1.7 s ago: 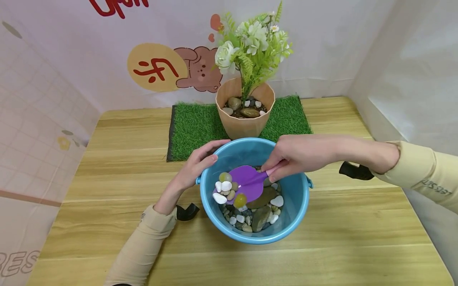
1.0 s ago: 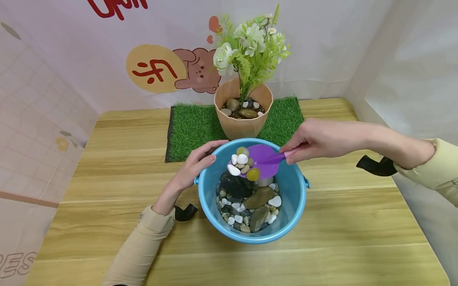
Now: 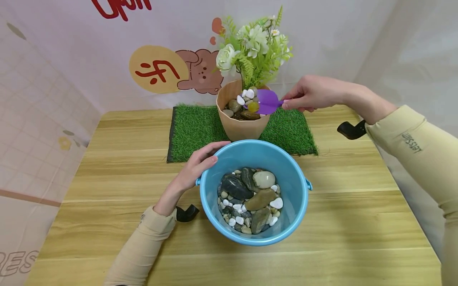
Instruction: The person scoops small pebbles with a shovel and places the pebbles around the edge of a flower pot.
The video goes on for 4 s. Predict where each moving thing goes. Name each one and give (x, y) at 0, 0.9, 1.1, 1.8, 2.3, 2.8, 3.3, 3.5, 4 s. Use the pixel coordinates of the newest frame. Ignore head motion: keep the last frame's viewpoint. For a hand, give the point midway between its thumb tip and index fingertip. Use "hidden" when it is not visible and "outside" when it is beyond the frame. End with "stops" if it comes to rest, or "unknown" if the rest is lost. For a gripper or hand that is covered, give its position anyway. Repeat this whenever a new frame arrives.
purple plastic shovel: (268, 102) (264, 101) (264, 101) (263, 100) (260, 94) (259, 95) (261, 95) (264, 93) (266, 107)
right hand: (285, 109) (278, 105) (278, 105) (278, 104) (277, 99) (277, 99) (282, 98) (287, 98) (297, 113)

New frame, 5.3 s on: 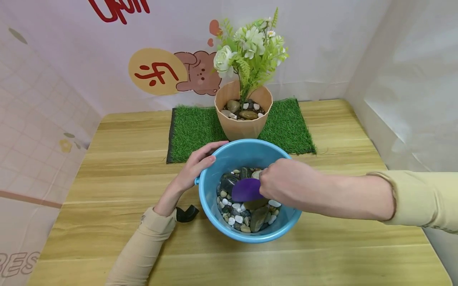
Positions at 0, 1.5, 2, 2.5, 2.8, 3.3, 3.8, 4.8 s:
purple plastic shovel: (248, 190) hidden (242, 203) (243, 203) (243, 204) (245, 203) (245, 199) (245, 188)
scoop of white and dark pebbles: hidden hidden hidden hidden (233, 216) (234, 216) (227, 210) (223, 196)

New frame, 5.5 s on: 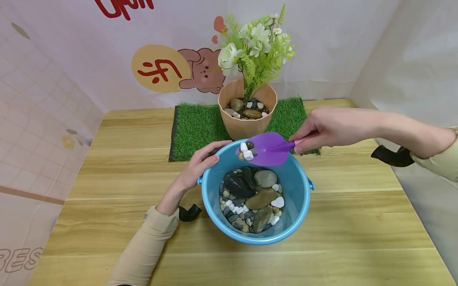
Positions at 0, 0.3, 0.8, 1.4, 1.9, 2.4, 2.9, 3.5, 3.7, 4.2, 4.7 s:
purple plastic shovel: (270, 149) (281, 122) (286, 99) (287, 91) (287, 80) (288, 84) (297, 93) (313, 131) (315, 143) (316, 159) (313, 165)
scoop of white and dark pebbles: (246, 150) (259, 119) (267, 94) (270, 89) hidden hidden hidden hidden hidden hidden hidden
right hand: (294, 153) (305, 128) (305, 105) (304, 96) (308, 88) (312, 92) (322, 104) (334, 140) (338, 156) (331, 175) (324, 186)

